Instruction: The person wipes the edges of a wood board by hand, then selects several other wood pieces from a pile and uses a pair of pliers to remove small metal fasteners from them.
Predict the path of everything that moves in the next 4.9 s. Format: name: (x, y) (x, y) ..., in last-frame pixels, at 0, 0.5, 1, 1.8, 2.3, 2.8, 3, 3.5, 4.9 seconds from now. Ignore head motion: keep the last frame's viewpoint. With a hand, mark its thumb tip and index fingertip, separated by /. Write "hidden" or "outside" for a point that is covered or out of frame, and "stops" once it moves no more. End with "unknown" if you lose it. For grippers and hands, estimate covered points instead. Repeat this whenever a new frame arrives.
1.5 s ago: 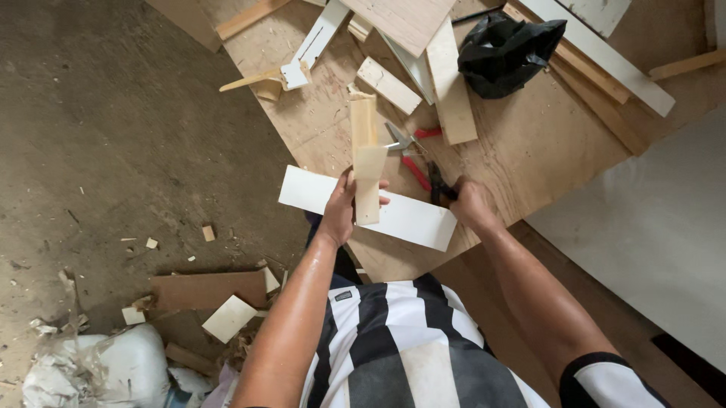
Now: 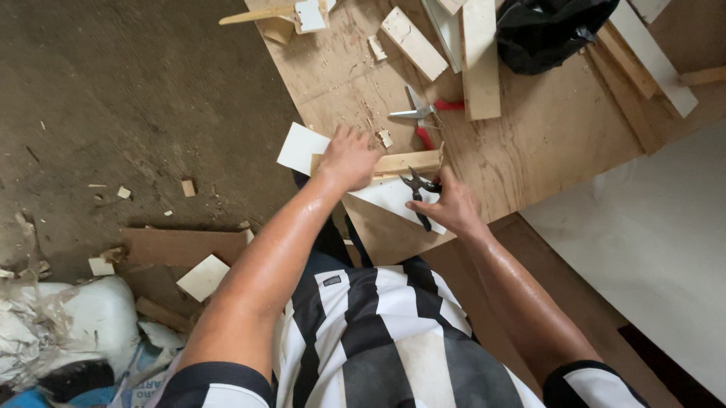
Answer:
long joined wood piece with veneer strip: (380, 165) (363, 165) (360, 168) (355, 168) (356, 174) (357, 177) (358, 179) (362, 176) (347, 127)
black-handled pliers: (421, 190) (415, 201) (402, 191) (401, 188) (399, 194) (417, 169) (501, 102) (525, 69) (448, 167)
short pale wood block: (414, 43) (414, 43) (414, 43) (414, 43) (414, 43) (414, 43) (414, 43) (414, 43) (391, 17)
left hand: (375, 170)/(377, 153) (373, 196)/(383, 166) (369, 144)/(361, 123) (362, 139)/(350, 120) (360, 144)/(350, 123) (356, 146)/(348, 127) (356, 148)/(347, 130) (357, 149)/(349, 131) (369, 69)/(354, 39)
right hand: (410, 207)/(438, 184) (406, 218)/(432, 192) (395, 204)/(419, 178) (397, 196)/(420, 178) (397, 206)/(415, 187) (411, 192)/(429, 171) (473, 119)/(495, 112) (534, 68)/(524, 83) (437, 172)/(445, 178)

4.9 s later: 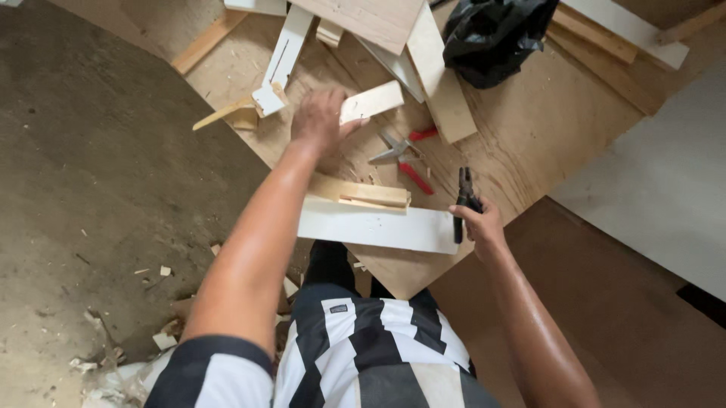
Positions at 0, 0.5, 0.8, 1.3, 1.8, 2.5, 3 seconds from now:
black-handled pliers: (465, 199) (452, 223) (436, 244) (408, 261) (403, 270) (415, 277) (416, 271)
short pale wood block: (368, 103) (380, 262) (380, 252) (402, 251) (406, 258) stops
left hand: (362, 126)/(341, 102) (371, 251)/(362, 238) (369, 257)/(362, 246) (388, 257)/(377, 264) (390, 264)/(378, 269) stops
right hand: (455, 207)/(465, 210) (440, 239)/(446, 223) (420, 266)/(433, 247) (396, 284)/(417, 264) (396, 293)/(417, 274) (394, 287)/(416, 274) (401, 291)/(422, 278)

